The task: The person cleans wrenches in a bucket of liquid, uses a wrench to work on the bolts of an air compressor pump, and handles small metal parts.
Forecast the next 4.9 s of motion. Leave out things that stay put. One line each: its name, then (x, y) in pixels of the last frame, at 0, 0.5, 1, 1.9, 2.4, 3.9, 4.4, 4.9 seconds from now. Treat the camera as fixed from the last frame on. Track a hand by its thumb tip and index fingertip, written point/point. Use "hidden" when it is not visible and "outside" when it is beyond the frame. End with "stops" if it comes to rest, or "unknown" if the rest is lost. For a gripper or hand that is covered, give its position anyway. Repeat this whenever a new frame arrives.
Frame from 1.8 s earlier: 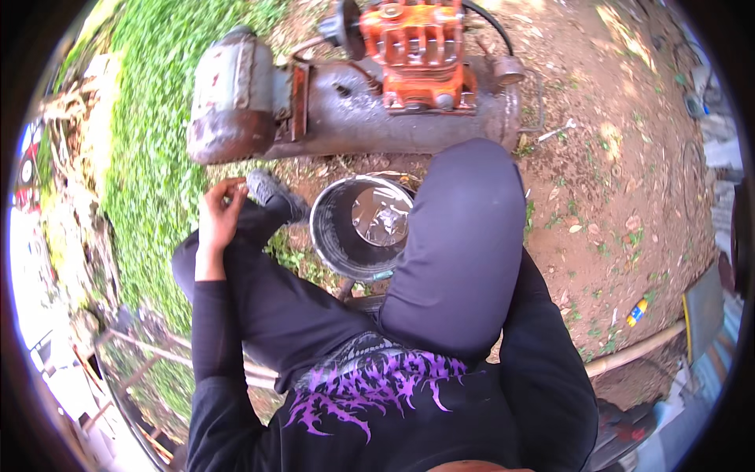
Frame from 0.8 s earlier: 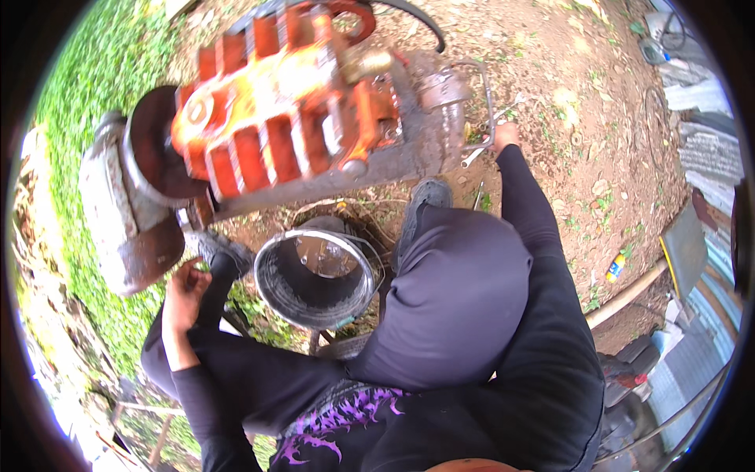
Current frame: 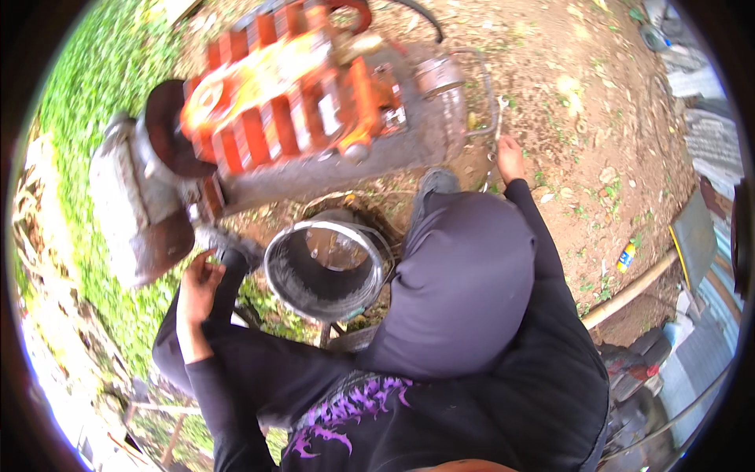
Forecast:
shiny steel combination wrench: hidden hidden hidden (349, 235) (303, 243) (307, 154) hidden hidden
left hand: (220, 270)/(215, 253) (283, 269)/(285, 262) (340, 241)/(341, 234) (356, 246)/(353, 245) (306, 266)/(310, 254) (304, 174)/(312, 175) (343, 251)/(342, 249) (360, 233)/(367, 234)
right hand: (499, 138)/(494, 140) (553, 106)/(547, 110) (326, 255)/(337, 235) (337, 248)/(333, 230) (315, 240)/(313, 229) (355, 232)/(351, 221) (342, 235)/(337, 203) (327, 237)/(320, 217)

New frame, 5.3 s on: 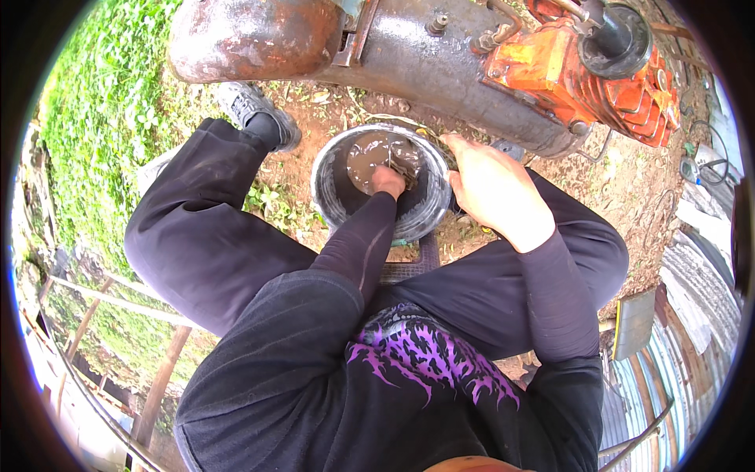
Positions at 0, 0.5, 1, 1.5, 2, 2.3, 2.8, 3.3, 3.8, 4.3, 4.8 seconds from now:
shiny steel combination wrench: hidden hidden hidden (366, 191) (373, 164) (382, 158) (353, 86) (356, 107) (359, 115) (371, 157) (400, 150)
shiny steel combination wrench: hidden hidden hidden hidden (389, 175) (417, 180) (462, 117) (489, 101) (468, 95) (416, 137) (415, 173)
left hand: (394, 173)/(390, 174) (400, 178)/(395, 179) (374, 177)/(371, 176) (367, 185)/(361, 183) (380, 178)/(368, 190) (391, 183)/(376, 185) (374, 110)/(363, 119) (377, 132)/(353, 141) (356, 122)/(354, 129) (358, 143)/(369, 137) (409, 152)/(409, 150)
right hand: (458, 176)/(456, 139) (452, 176)/(447, 141) (459, 166)/(454, 144) (453, 170)/(450, 152) (398, 191)/(398, 167) (429, 175)/(437, 170) (474, 150)/(466, 161) (485, 121)/(476, 128) (448, 108)/(436, 114) (413, 169)/(398, 155) (423, 175)/(412, 175)

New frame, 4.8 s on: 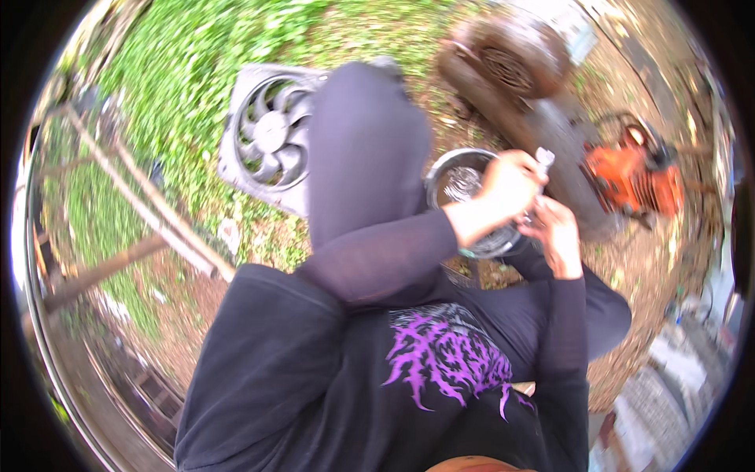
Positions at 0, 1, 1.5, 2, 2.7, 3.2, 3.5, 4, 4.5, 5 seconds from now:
shiny steel combination wrench: (537, 175) (501, 168) (481, 163) (472, 161) (451, 186) hidden hidden hidden hidden (429, 199)
shiny steel combination wrench: (534, 195) (504, 169) (486, 167) (475, 162) (453, 190) hidden hidden hidden hidden (430, 202)
left hand: (542, 178)/(542, 177) (512, 155)/(511, 157) (496, 162)/(494, 163) (485, 172)/(470, 174) (460, 197)/(451, 189) (420, 196)/(410, 187) (425, 199)/(414, 190) (428, 199)/(416, 191) (433, 203)/(421, 197) (437, 204)/(430, 203)
right hand: (538, 199)/(526, 198) (546, 219)/(550, 206) (557, 232)/(558, 224) (562, 222)/(568, 212) (677, 285)/(682, 275) (555, 269)/(554, 268) (531, 261)/(536, 265) (541, 264)/(543, 268) (544, 251)/(547, 261) (539, 250)/(537, 257)

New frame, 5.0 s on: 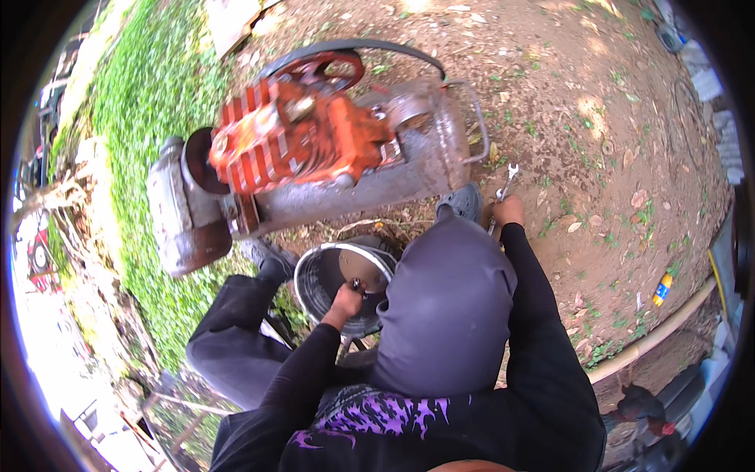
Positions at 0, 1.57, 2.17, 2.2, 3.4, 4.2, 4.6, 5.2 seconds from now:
slim silver combination wrench: (505, 192) (338, 250) hidden hidden hidden hidden hidden hidden
silver combination wrench: (495, 215) (343, 254) hidden hidden hidden hidden hidden hidden
shiny steel combination wrench: (356, 287) (359, 244) (361, 269) (358, 270) (363, 268) (358, 264) (343, 250) (269, 276)
shiny steel combination wrench: (360, 288) (362, 242) (362, 269) (360, 269) (366, 267) (370, 263) (337, 237) (422, 147)
left hand: (364, 285)/(364, 285) (359, 245)/(363, 245) (363, 263)/(366, 263) (363, 265)/(367, 264) (367, 264)/(370, 267) (362, 253)/(364, 253) (345, 246)/(351, 244) (277, 288)/(277, 287)
right hand: (494, 200)/(502, 205) (344, 258)/(342, 254) (384, 255)/(384, 249) (384, 254)/(384, 248) (390, 257)/(395, 255) (371, 265)/(374, 267) (346, 244)/(351, 237) (440, 149)/(437, 139)

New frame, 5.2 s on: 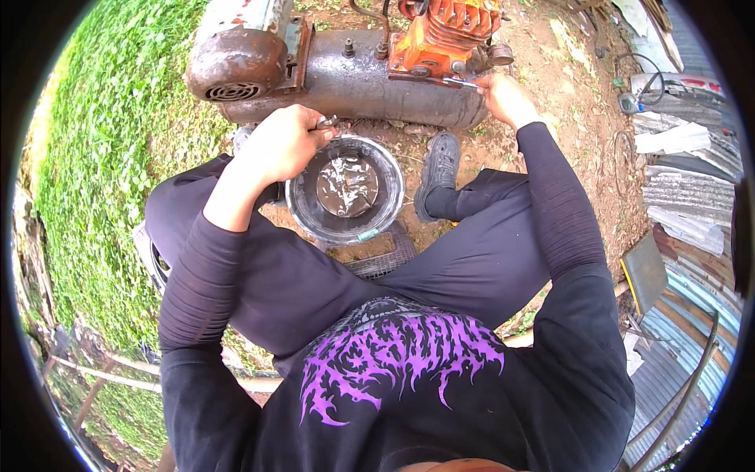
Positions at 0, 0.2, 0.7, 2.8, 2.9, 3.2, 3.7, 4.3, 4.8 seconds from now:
shiny steel combination wrench: (321, 124) (335, 133) (338, 135) (368, 102) (372, 104) (436, 101) (471, 83) stops
shiny steel combination wrench: (465, 84) (463, 83) (474, 85) (381, 91) (386, 94) (344, 73) (354, 93) (356, 110) (356, 117)
left hand: (331, 136)/(318, 142) (336, 139)/(326, 134) (337, 140)/(327, 135) (360, 80)/(373, 86) (361, 79)/(374, 84) (358, 76)/(360, 90) (356, 101)/(344, 105) (352, 121)/(349, 119) (351, 127)/(346, 122)
right hand: (482, 88)/(476, 83) (482, 89)/(474, 83) (492, 91)/(481, 86) (376, 104)/(366, 106) (382, 102)/(372, 102) (445, 117)/(439, 99) (486, 89)/(475, 82) (483, 85)/(483, 82) (478, 88)/(480, 89)

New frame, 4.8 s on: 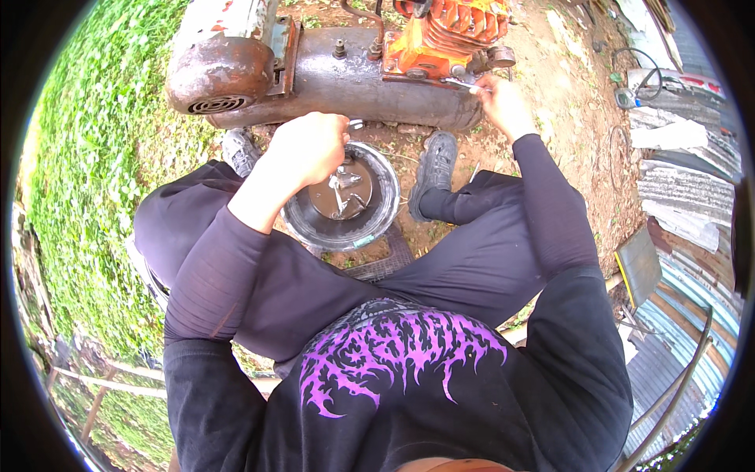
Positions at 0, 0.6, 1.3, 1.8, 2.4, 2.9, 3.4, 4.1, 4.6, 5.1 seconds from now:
shiny steel combination wrench: (465, 85) (462, 87) (461, 93) (470, 82) (461, 91) (455, 102) (442, 104) (467, 84) stops
shiny steel combination wrench: (349, 125) (348, 133) (348, 136) (343, 143) (338, 147) (346, 146) (336, 147) (337, 152) (339, 153) (340, 164)
left hand: (344, 137)/(339, 130) (342, 144)/(339, 137) (338, 145)/(335, 138) (332, 151)/(329, 147) (333, 154)/(326, 153) (339, 150)/(333, 147) (330, 151)/(327, 147) (326, 157)/(322, 155) (327, 160)/(324, 158) (330, 169)/(327, 165)
right hand: (477, 89)/(479, 90) (465, 91)/(467, 95) (473, 103)/(469, 101) (482, 86)/(482, 82) (465, 93)/(463, 99) (451, 109)/(448, 116) (457, 116)/(456, 113) (483, 88)/(481, 84) stops

